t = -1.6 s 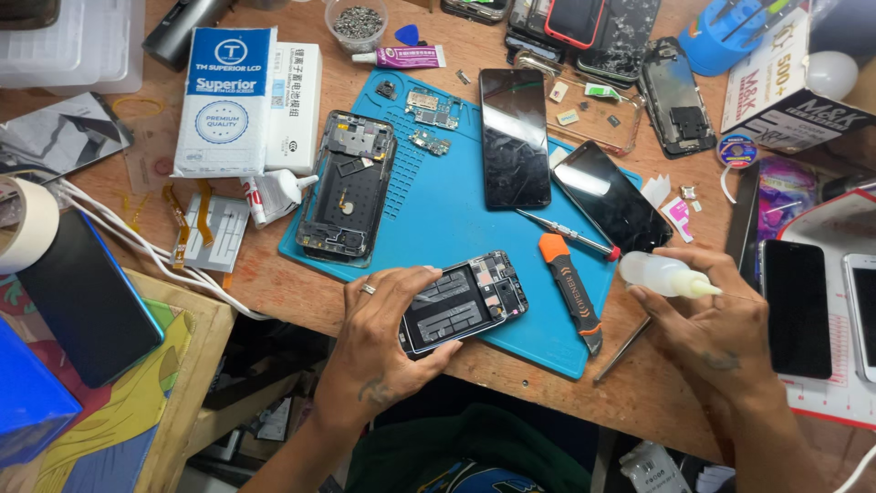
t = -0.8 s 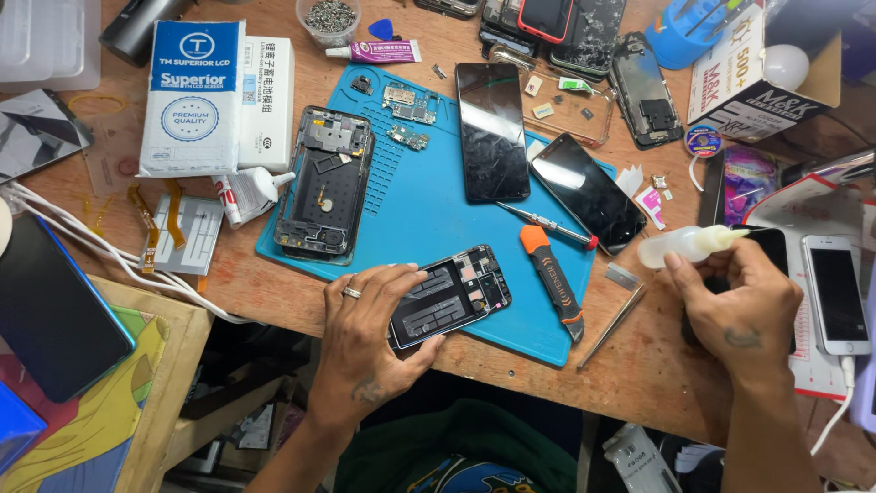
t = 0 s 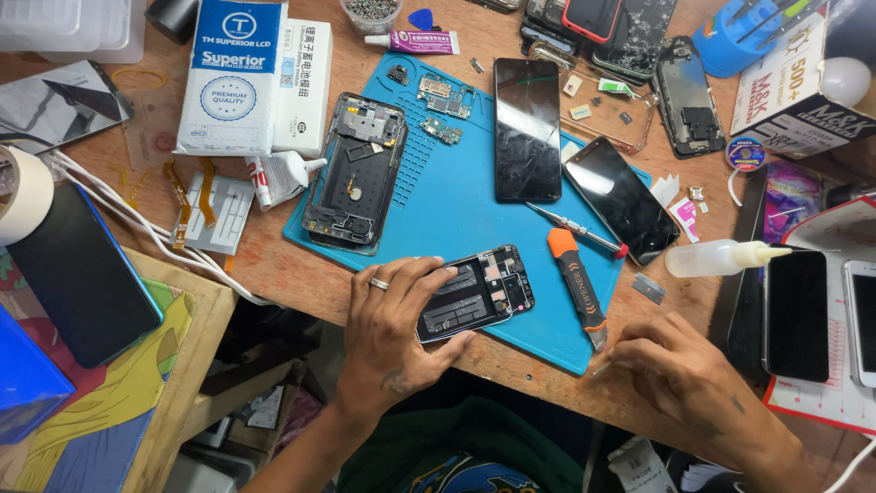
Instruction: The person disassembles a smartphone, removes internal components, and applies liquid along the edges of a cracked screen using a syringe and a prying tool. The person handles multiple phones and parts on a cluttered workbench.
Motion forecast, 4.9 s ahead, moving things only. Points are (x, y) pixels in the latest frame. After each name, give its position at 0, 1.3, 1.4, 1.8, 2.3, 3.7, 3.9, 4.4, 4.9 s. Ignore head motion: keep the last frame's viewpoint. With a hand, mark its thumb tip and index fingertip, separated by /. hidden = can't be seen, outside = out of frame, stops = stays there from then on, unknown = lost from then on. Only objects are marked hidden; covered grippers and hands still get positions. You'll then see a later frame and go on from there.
metal tweezers: (610, 362) (569, 297) (561, 303) (554, 279) (510, 224) (475, 233) (471, 228) (480, 235) (486, 236)
left hand: (471, 339)/(448, 272) (474, 336)/(453, 277) (474, 335)/(450, 277) (473, 334)/(453, 285) (474, 329)/(450, 298) (475, 332)/(440, 305) stops
right hand: (628, 379)/(611, 358) (570, 303)/(570, 288) (562, 308)/(560, 293) (548, 283)/(549, 271) (497, 237)/(505, 228) (469, 239)/(467, 240) (474, 241)/(479, 236) (480, 240)/(474, 200) (486, 240)/(475, 175)

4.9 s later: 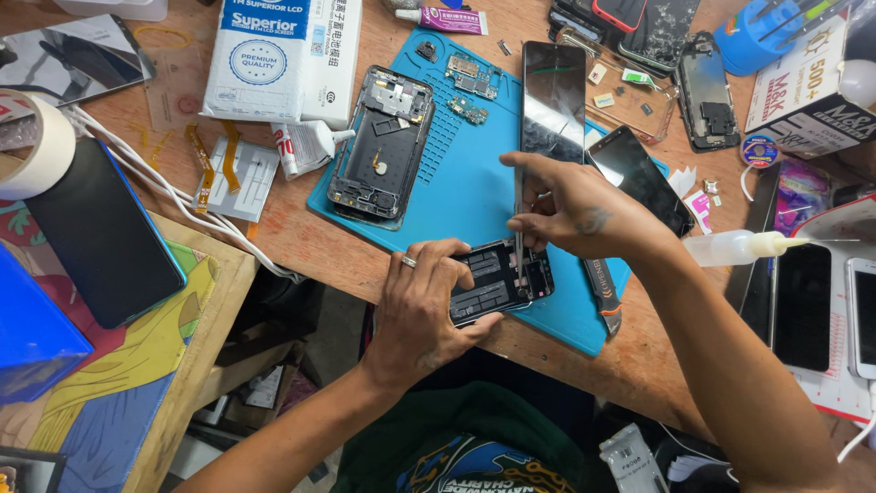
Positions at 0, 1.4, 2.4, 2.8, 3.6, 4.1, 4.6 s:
opened black phone frame with exposed internals: (489, 278) (492, 278) (509, 274) (509, 285) stops
metal tweezers: (519, 223) (600, 255) (631, 247) (621, 264) (607, 272) (600, 267) (608, 289)
left hand: (496, 321)/(464, 285) (519, 298)/(517, 280) (488, 271)/(473, 225) (511, 339)/(483, 252) stops
right hand: (513, 228)/(504, 162) (599, 261)/(611, 184) (607, 261)/(638, 204) (608, 272)/(615, 254) (590, 278)/(605, 263) (581, 266)/(597, 251) (595, 292)/(599, 278)

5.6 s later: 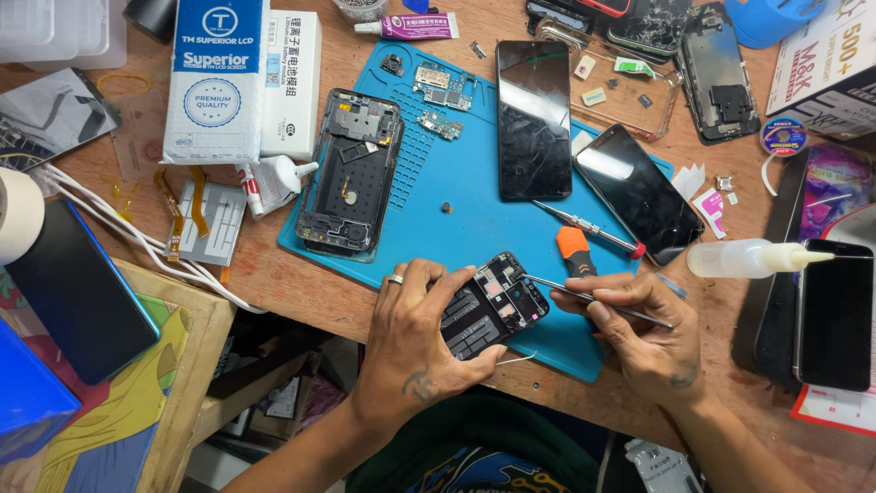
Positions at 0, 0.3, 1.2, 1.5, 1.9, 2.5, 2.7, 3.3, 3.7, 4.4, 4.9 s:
opened black phone frame with exposed internals: (483, 310) (482, 309) (479, 313) (482, 313) (472, 326) (472, 326) (472, 326) (483, 315) stops
metal tweezers: (595, 300) (595, 296) (610, 294) (606, 296) (607, 298) (604, 300) (603, 300) (596, 303) (595, 315) (585, 313) (569, 327)
left hand: (497, 353)/(467, 276) (506, 359)/(468, 273) (510, 282)/(503, 269) (504, 278)/(500, 270) (484, 260)/(475, 258) (424, 212)/(426, 208) (424, 220)/(422, 212) (509, 350)/(471, 266) (509, 348)/(474, 271) stops
right hand: (600, 307)/(597, 297) (594, 303)/(591, 294) (610, 299)/(608, 289) (604, 301)/(603, 292) (604, 303)/(605, 292) (600, 305)/(601, 294) (601, 306)/(603, 295) (586, 313)/(582, 295) (581, 318)/(583, 310) (572, 313)/(574, 306) (559, 334)/(562, 317)

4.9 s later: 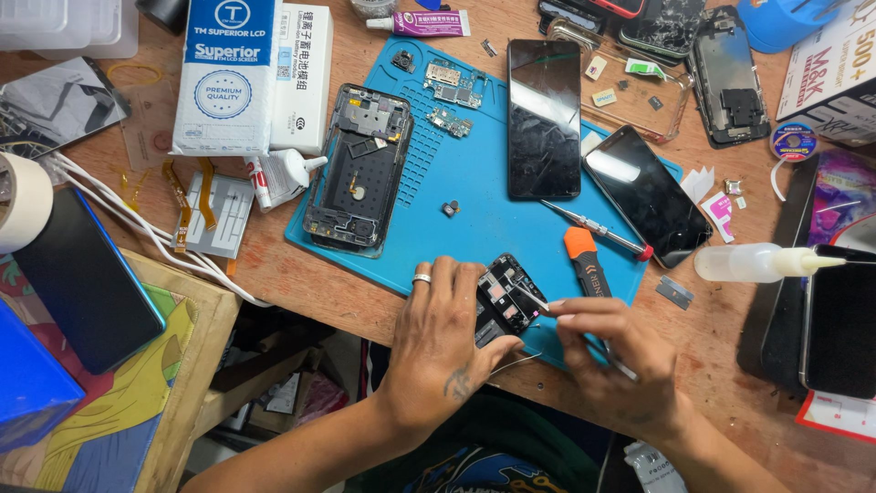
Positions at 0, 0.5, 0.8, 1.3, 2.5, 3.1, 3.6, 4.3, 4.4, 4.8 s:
opened black phone frame with exposed internals: (489, 314) (496, 352) (503, 352) (509, 346) (553, 336) (552, 334) (554, 337) (518, 351) (512, 346) (511, 337)
metal tweezers: (575, 329) (572, 342) (588, 338) (605, 346) (621, 309) (589, 280) (583, 295) (629, 260) (630, 257) (627, 271)
left hand: (518, 348)/(476, 277) (500, 325)/(481, 266) (508, 330)/(490, 264) (517, 336)/(508, 271) (544, 349)/(556, 285) (529, 360)/(548, 301) (529, 359)/(549, 304) (519, 321)/(532, 263) (522, 314)/(530, 258) (518, 311)/(522, 263)
right hand: (564, 335)/(567, 318) (556, 341)/(558, 327) (575, 336)/(579, 328) (595, 336)/(599, 328) (589, 335)/(587, 303) (562, 327)/(612, 305) (575, 330)/(572, 310) (595, 282)/(589, 263) (594, 274)/(589, 256) (593, 281)/(591, 266)

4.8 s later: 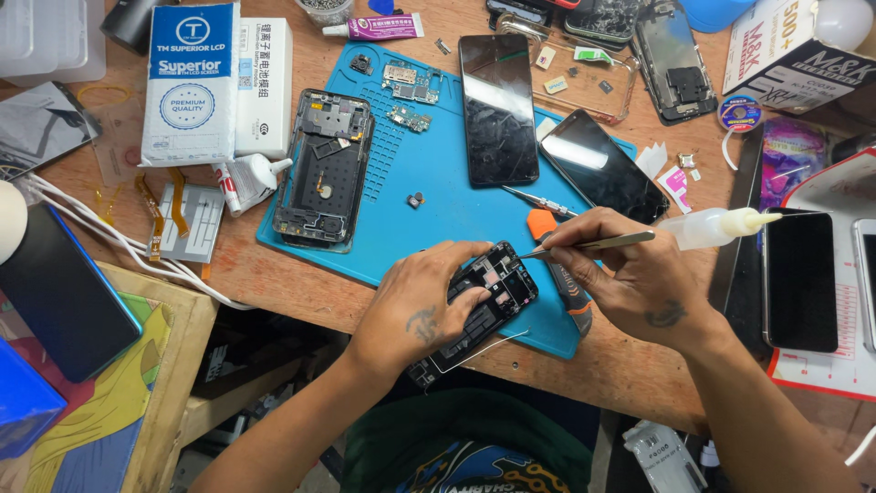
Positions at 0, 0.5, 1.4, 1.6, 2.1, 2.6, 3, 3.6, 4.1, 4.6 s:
opened black phone frame with exposed internals: (474, 312) (475, 310) (476, 306) (478, 306) (468, 292) stops
metal tweezers: (586, 246) (591, 242) (593, 235) (634, 230) (621, 245) (608, 259) (599, 264) (594, 237) (590, 217) hidden
orange and black utility knife: (564, 273) (564, 273) (564, 273) (564, 273) (559, 266) (602, 235) (591, 240) (584, 227) (572, 197) (600, 202)
left hand: (486, 292)/(487, 247) (487, 295)/(484, 257) (503, 319)/(484, 252) (505, 321)/(484, 250) (480, 335)/(480, 247) (476, 334)/(483, 248) (477, 332)/(483, 248) (479, 328)/(476, 257) (476, 328)/(481, 256) (480, 332)/(469, 247)
right hand: (555, 258)/(553, 245) (562, 252)/(559, 240) (556, 248)/(550, 238) (611, 231)/(584, 225) (558, 307)/(575, 257) (556, 264)/(567, 242) (543, 267)/(554, 246) (541, 268)/(558, 254) (539, 242)/(556, 230) (561, 245)/(579, 230)

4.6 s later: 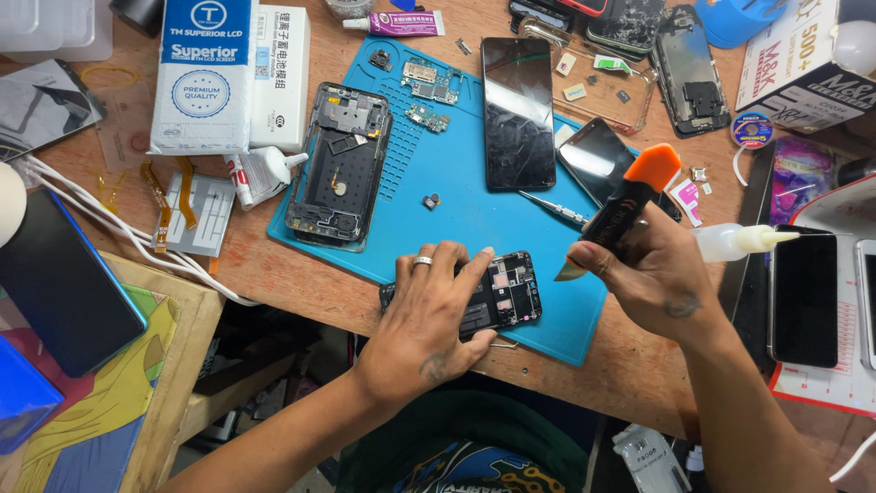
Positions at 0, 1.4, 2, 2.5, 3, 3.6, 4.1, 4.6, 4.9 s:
opened black phone frame with exposed internals: (475, 296) (458, 295) (463, 299) (461, 291) (461, 291) (467, 291) (454, 294) (456, 283) (481, 292)
orange and black utility knife: (620, 211) (586, 266) (581, 252) (573, 243) (571, 239) (571, 240) (572, 242) (572, 240) (589, 250)
left hand: (492, 338)/(484, 251) (419, 339)/(415, 336) (462, 357)/(445, 275) (430, 203)/(432, 188) (431, 202)/(428, 192) (460, 293)/(464, 271) (445, 349)/(429, 262) (452, 333)/(427, 253) (473, 348)/(457, 266)
right hand: (578, 252)/(597, 238) (584, 309)/(589, 239) (585, 286)/(587, 243) (572, 280)/(569, 244) (567, 282)/(564, 239) (565, 286)/(564, 239) (567, 278)/(569, 253) (556, 273)/(563, 251) (503, 310)/(518, 277)

